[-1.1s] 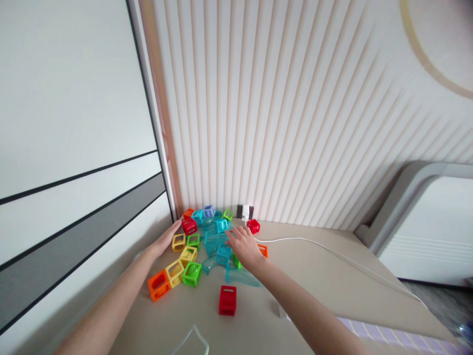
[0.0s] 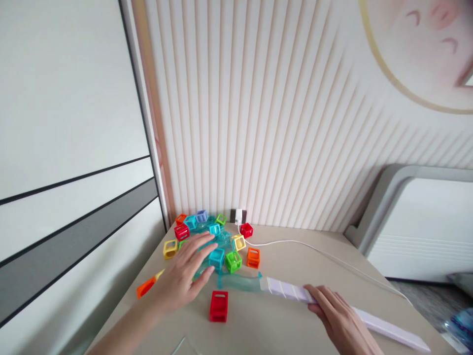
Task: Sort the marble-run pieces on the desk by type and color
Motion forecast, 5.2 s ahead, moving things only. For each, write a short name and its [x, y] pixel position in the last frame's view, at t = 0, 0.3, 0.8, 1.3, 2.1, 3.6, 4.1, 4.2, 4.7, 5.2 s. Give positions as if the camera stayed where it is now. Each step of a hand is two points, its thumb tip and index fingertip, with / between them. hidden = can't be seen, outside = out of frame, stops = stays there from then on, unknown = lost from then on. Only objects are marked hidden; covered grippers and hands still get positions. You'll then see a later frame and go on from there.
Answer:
lilac and white snake twist puzzle: [340, 308] [307, 258] [254, 217] [244, 215] [243, 220] [240, 217] [231, 221] [232, 217] [236, 217] [240, 212]
left hand: [210, 266]/[219, 245] [238, 251]/[249, 231] [214, 218]/[217, 220] [227, 219]/[229, 210] [235, 226]/[237, 223] [234, 221]/[230, 215] [229, 218]/[231, 214] [230, 216]/[232, 215] [232, 218]/[233, 219] [222, 211]/[225, 208]
right hand: [309, 303]/[302, 291] [263, 247]/[262, 243] [245, 225]/[248, 221] [253, 228]/[254, 234] [243, 235]/[244, 237] [245, 231]/[241, 232] [238, 233]/[238, 250] [237, 231]/[239, 244] [242, 232]/[241, 226] [252, 226]/[251, 223]

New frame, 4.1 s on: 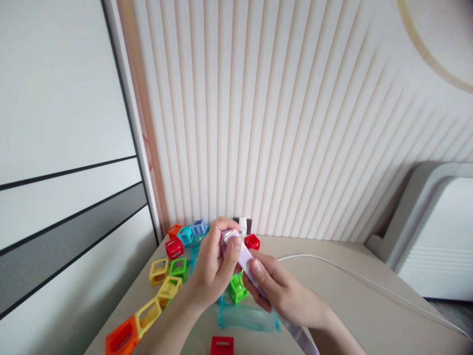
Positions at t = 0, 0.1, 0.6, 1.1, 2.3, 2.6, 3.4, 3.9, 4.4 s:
lilac and white snake twist puzzle: [245, 258] [246, 248] [249, 243] [253, 233] [234, 247] [236, 245] [242, 244] [234, 238] [244, 229]
left hand: [234, 237]/[237, 230] [236, 233]/[238, 230] [238, 234]/[240, 235] [225, 226]/[228, 221] [219, 223]/[209, 216] [220, 223]/[212, 218] [227, 227]/[227, 220] [211, 219]/[208, 213] [244, 253]/[251, 260]
right hand: [249, 260]/[248, 283] [247, 255]/[249, 272] [251, 252]/[249, 244] [264, 244]/[262, 239] [239, 260]/[237, 279] [239, 261]/[244, 274] [252, 252]/[250, 249] [253, 254]/[260, 263] [273, 222]/[261, 237]

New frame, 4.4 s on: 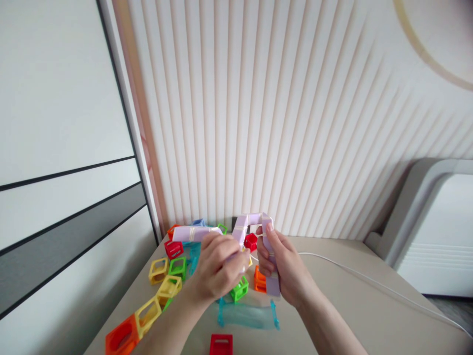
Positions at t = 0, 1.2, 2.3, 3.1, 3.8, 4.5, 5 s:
lilac and white snake twist puzzle: [241, 227] [249, 224] [255, 245] [234, 250] [245, 215] [239, 208] [233, 216]
left hand: [241, 251]/[247, 257] [224, 228]/[227, 217] [244, 251]/[245, 252] [230, 228]/[231, 224] [221, 220]/[217, 225] [239, 221]/[242, 237] [231, 223]/[232, 233]
right hand: [269, 219]/[258, 234] [281, 222]/[277, 232] [255, 255]/[258, 262] [229, 318]/[247, 306] [274, 249]/[281, 256] [263, 244]/[259, 246] [229, 263]/[235, 267]

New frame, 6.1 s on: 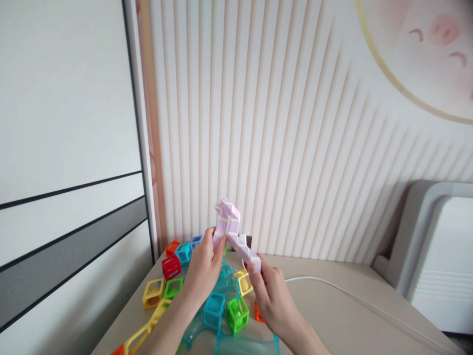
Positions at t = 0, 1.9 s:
left hand: [224, 235]/[223, 238] [231, 246]/[222, 225]

